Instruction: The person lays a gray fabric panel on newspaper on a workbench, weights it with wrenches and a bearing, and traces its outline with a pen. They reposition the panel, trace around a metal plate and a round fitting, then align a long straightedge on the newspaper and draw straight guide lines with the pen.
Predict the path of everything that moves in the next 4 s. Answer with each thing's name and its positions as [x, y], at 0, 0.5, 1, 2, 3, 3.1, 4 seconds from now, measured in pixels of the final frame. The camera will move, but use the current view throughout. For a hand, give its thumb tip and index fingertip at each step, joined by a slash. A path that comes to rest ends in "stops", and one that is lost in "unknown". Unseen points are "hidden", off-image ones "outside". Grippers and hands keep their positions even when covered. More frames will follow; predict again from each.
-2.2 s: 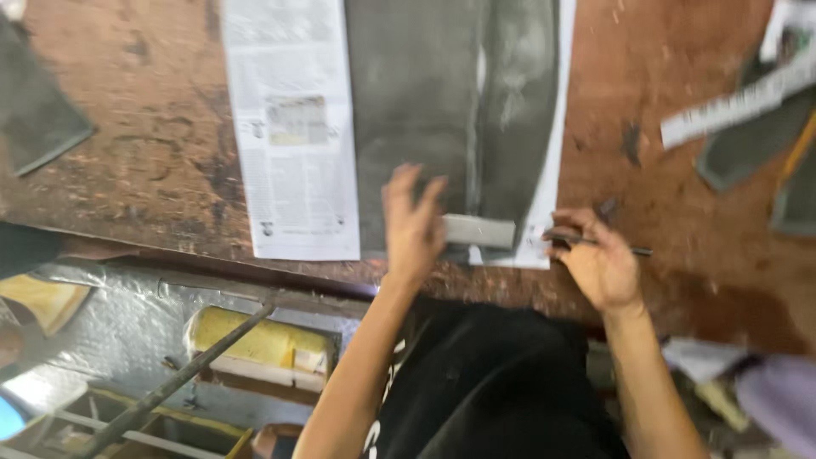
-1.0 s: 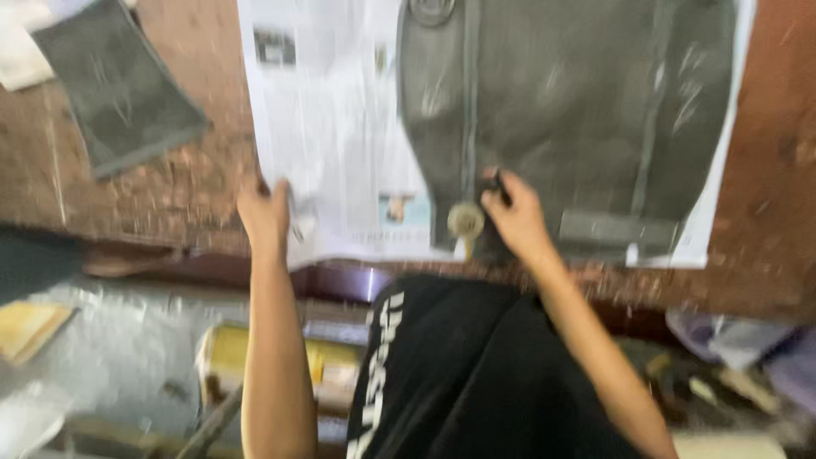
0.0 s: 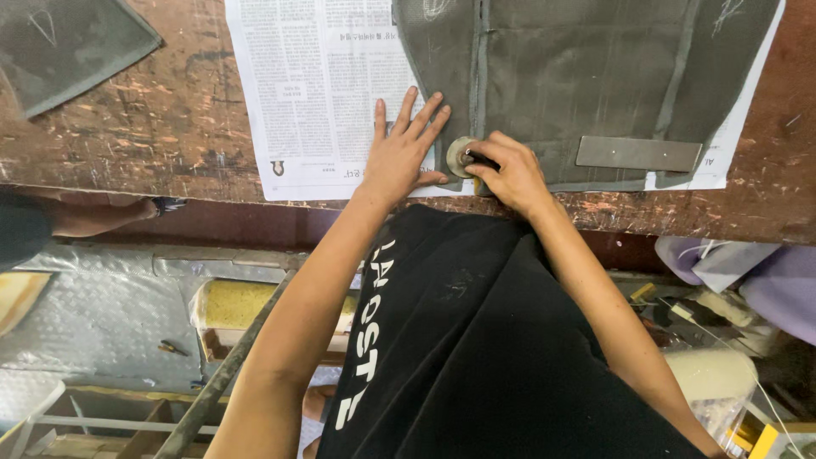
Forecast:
black marking pen: [482, 158] [544, 118] [587, 36] [563, 6] outside outside outside
left hand: [443, 184]/[446, 107] [445, 161]/[433, 97] [473, 25]/outside outside outside outside outside
right hand: [471, 169]/[471, 148] [527, 120]/[522, 109] [567, 38]/[561, 27] [557, 8]/outside outside outside outside

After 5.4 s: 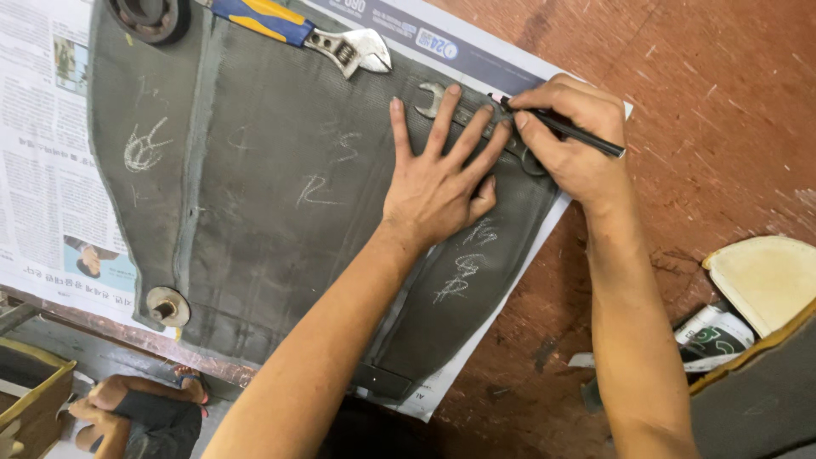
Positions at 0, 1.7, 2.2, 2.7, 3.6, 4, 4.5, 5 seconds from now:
black marking pen: [564, 128] hidden hidden hidden [477, 37] [480, 58] [444, 55] outside

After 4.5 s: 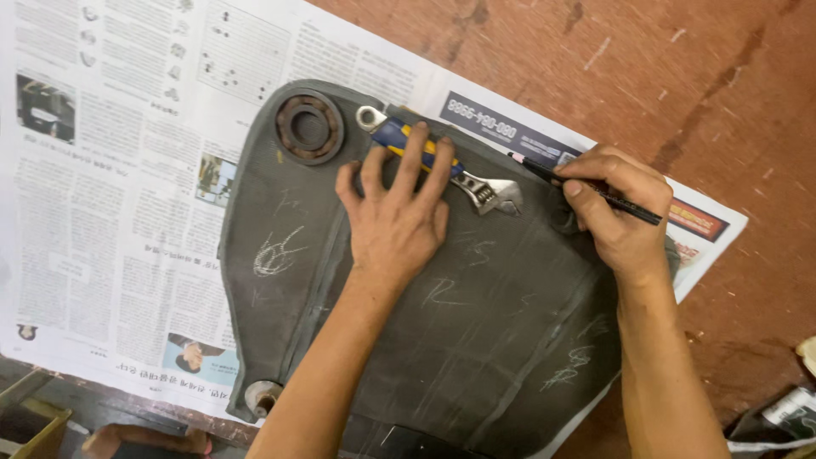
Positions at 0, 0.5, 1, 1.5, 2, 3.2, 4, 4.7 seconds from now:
black marking pen: [589, 190] [493, 145] [436, 117] [378, 82] [326, 75] [285, 115] [278, 166] [285, 164]
left hand: [435, 202]/[448, 146] [439, 196]/[447, 143] [448, 191]/[451, 150] [452, 189]/[456, 154] [456, 191]/[459, 151] [479, 185]/[478, 141] [463, 174]/[465, 123] [337, 263]/[299, 218]
right hand: [569, 183]/[564, 173] [472, 139]/[469, 133] [416, 115]/[412, 106] [363, 88]/[356, 77] [310, 80]/[297, 65] [266, 110]/[262, 107] [261, 157]/[257, 147] [270, 167]/[271, 149]

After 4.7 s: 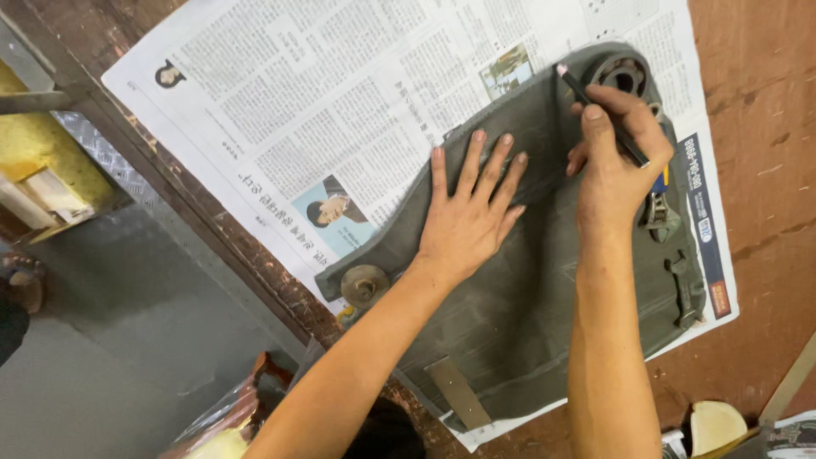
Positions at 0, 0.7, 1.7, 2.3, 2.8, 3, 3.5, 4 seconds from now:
black marking pen: [604, 116] [556, 141] [492, 186] [466, 211] [446, 229] [437, 239] [418, 256] [390, 271]
left hand: [522, 209]/[521, 155] [508, 207]/[517, 157] [470, 235]/[478, 191] [473, 239]/[473, 204] [473, 237]/[477, 188] [479, 234]/[483, 187] [488, 235]/[485, 184] [484, 228]/[481, 178]
right hand: [592, 110]/[593, 95] [543, 139]/[540, 125] [480, 183]/[475, 173] [460, 205]/[453, 195] [436, 229]/[429, 216] [425, 238]/[417, 226] [406, 255]/[400, 242] [378, 269]/[370, 258]

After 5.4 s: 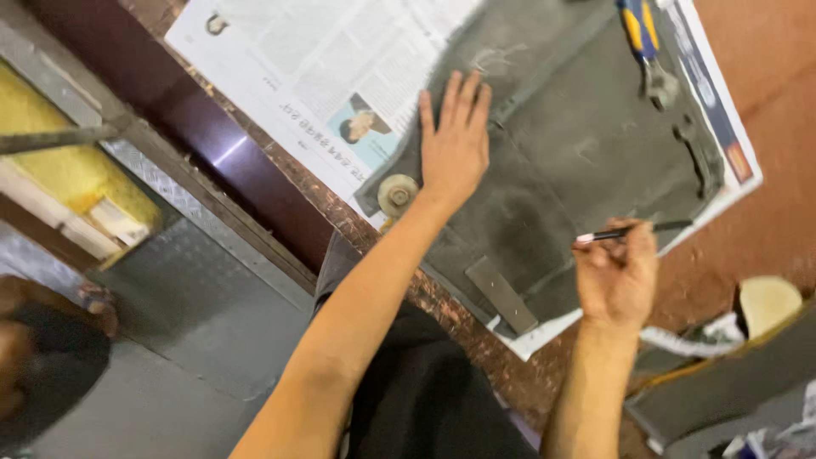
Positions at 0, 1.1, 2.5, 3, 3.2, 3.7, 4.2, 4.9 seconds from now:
black marking pen: [630, 231] [514, 286] [406, 266] [427, 288] [445, 286] [406, 241] [397, 239] [386, 248]
round metal disc fitting: [398, 195] [398, 195] [398, 195] [398, 195] [395, 202] [407, 174] [435, 213] [433, 216]
left hand: [480, 126]/[482, 85] [372, 183]/[403, 162] [356, 207]/[408, 184] [365, 211]/[409, 191] [377, 219]/[406, 208] [400, 184]/[413, 169] [431, 218]/[441, 202] [381, 215]/[397, 209]
right hand: [647, 228]/[626, 231] [509, 273]/[484, 260] [391, 246]/[386, 238] [426, 273]/[413, 263] [426, 273]/[423, 253] [391, 237]/[413, 223] [376, 239]/[412, 226] [387, 251]/[393, 234]

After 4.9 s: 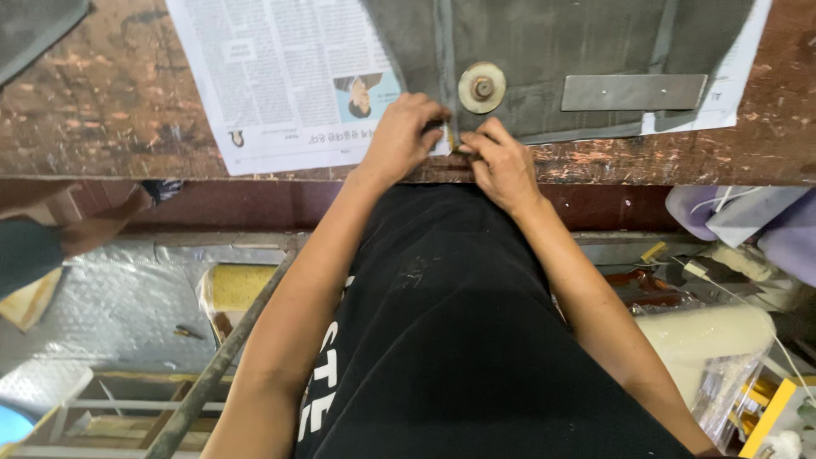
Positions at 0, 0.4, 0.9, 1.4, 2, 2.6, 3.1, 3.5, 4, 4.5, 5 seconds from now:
black marking pen: [469, 152] [467, 151] [472, 157] [491, 134] [500, 144] [540, 113] outside outside outside outside outside
left hand: [440, 132]/[446, 114] [438, 138]/[452, 117] [457, 131]/[456, 109] [456, 131]/[452, 106] [456, 130]/[452, 107] [455, 130]/[455, 96] [447, 62]/[444, 49] outside outside stops
right hand: [473, 153]/[463, 135] [465, 150]/[459, 140] [490, 174]/[460, 145] [500, 117]/[471, 132] [471, 144]/[465, 142] [519, 103]/[504, 101] outside outside outside outside outside

